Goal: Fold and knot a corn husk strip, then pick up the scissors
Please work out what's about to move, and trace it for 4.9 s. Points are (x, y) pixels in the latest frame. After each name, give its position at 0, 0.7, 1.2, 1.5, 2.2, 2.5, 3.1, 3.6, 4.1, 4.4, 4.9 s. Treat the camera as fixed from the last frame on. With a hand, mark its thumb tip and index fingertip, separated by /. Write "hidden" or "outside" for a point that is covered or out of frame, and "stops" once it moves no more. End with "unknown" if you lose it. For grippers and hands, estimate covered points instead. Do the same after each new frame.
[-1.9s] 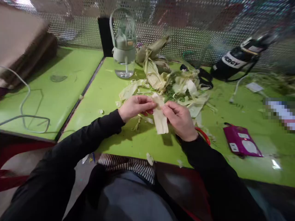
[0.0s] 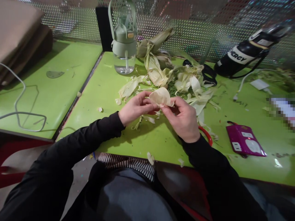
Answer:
pale corn husk strip: (161, 97) (159, 97) (162, 94) (159, 98) (157, 94) (157, 93) (161, 89) (168, 84) (169, 87) (167, 90) (167, 93)
left hand: (159, 106)/(156, 97) (156, 106)/(152, 98) (159, 105)/(153, 105) (159, 107)/(155, 101) (157, 104)/(152, 101) (156, 103)/(151, 102) (155, 106)/(151, 103) (163, 111)/(159, 100) (167, 109)/(156, 107) (166, 110)/(154, 108) (164, 111)/(151, 107)
right hand: (160, 105)/(164, 108) (159, 106)/(164, 108) (158, 104)/(164, 107) (158, 107)/(165, 108) (157, 107)/(161, 105) (160, 108)/(155, 106) (160, 107)/(158, 108) (163, 105)/(162, 106) (161, 107)/(162, 107) (162, 108)/(162, 108) (159, 110)/(161, 112)

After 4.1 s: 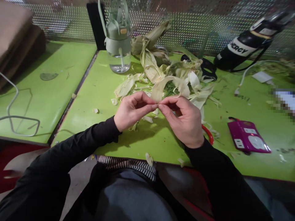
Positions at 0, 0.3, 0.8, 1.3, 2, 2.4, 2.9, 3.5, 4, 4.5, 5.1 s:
pale corn husk strip: (164, 84) (163, 88) (163, 91) (158, 88) (165, 88) (160, 90) (156, 92) (155, 94) (161, 89) (163, 92) (166, 95)
left hand: (164, 107)/(151, 105) (163, 109)/(150, 107) (161, 109)/(147, 106) (153, 97)/(154, 99) (160, 106)/(158, 100) (160, 106)/(156, 102) (158, 107)/(154, 107) (161, 108)/(159, 98) (163, 108)/(155, 109) (158, 102)/(153, 101) (155, 109)/(162, 105)

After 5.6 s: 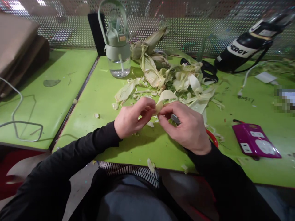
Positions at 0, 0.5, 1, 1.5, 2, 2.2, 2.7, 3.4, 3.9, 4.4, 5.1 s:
left hand: (153, 112)/(153, 109) (161, 117)/(157, 111) (162, 116)/(157, 108) (160, 114)/(156, 109) (160, 113)/(156, 114) (161, 111)/(153, 112) (160, 112)/(155, 112) (160, 115)/(156, 113) (162, 113)/(152, 113) (161, 114)/(151, 112) (158, 113)/(153, 106)
right hand: (161, 114)/(161, 118) (163, 112)/(165, 113) (161, 111)/(162, 112) (161, 111)/(159, 110) (159, 113)/(157, 112) (159, 113)/(156, 109) (160, 112)/(159, 109) (159, 114)/(159, 115) (159, 112)/(162, 113) (158, 114)/(162, 116) (156, 112)/(162, 101)

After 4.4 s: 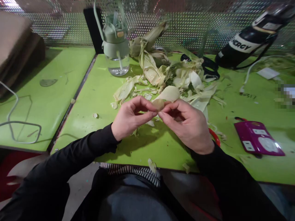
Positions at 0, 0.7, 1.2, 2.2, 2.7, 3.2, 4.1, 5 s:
pale corn husk strip: (167, 96) (167, 101) (169, 96) (171, 94) (163, 95) (170, 101) (166, 99) (169, 109)
left hand: (162, 113)/(151, 110) (159, 112)/(153, 105) (159, 110)/(151, 105) (167, 115)/(155, 114) (160, 110)/(153, 110) (164, 110)/(153, 112) (154, 108)/(149, 110) (164, 115)/(153, 112)
right hand: (158, 113)/(162, 115) (156, 111)/(163, 100) (157, 109)/(166, 101) (161, 107)/(169, 102) (157, 110)/(159, 108) (159, 110)/(162, 111) (156, 112)/(155, 106) (158, 116)/(164, 114)

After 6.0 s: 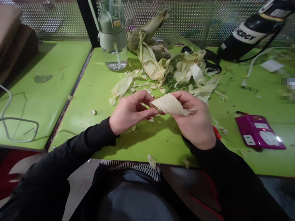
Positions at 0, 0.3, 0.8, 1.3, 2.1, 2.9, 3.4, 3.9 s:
pale corn husk strip: (169, 104) (158, 109) (152, 112) (161, 109) (160, 108) (164, 113) (159, 108) (168, 99)
left hand: (163, 112)/(150, 106) (161, 109)/(150, 106) (159, 114)/(153, 105) (162, 111)/(153, 107) (155, 106)/(148, 104) (160, 113)/(153, 107) (155, 103)/(153, 104) (159, 107)/(149, 106)
right hand: (157, 106)/(163, 104) (158, 104)/(159, 103) (156, 104)/(158, 105) (158, 102)/(166, 107) (154, 109)/(155, 106) (156, 108)/(164, 98) (157, 101)/(161, 106) (155, 102)/(159, 108)

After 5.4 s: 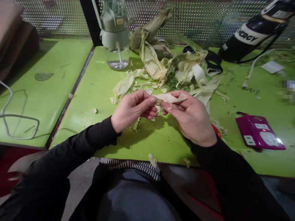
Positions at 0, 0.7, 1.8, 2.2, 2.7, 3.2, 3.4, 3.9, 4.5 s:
pale corn husk strip: (167, 99) (164, 109) (159, 102) (162, 102) (163, 100) (157, 104) (166, 100) (158, 107) (158, 102)
left hand: (160, 96)/(152, 103) (158, 107)/(151, 105) (154, 101)/(146, 100) (156, 101)/(153, 100) (162, 106)/(152, 103) (154, 102)/(153, 102) (161, 104)/(155, 104) (160, 104)/(152, 102) (155, 102)/(148, 101)
right hand: (160, 102)/(162, 99) (155, 105)/(160, 104) (159, 101)/(159, 101) (157, 102)/(162, 103) (157, 102)/(161, 105) (159, 102)/(161, 103) (163, 99)/(164, 103) (157, 104)/(157, 103) (152, 102)/(157, 101)

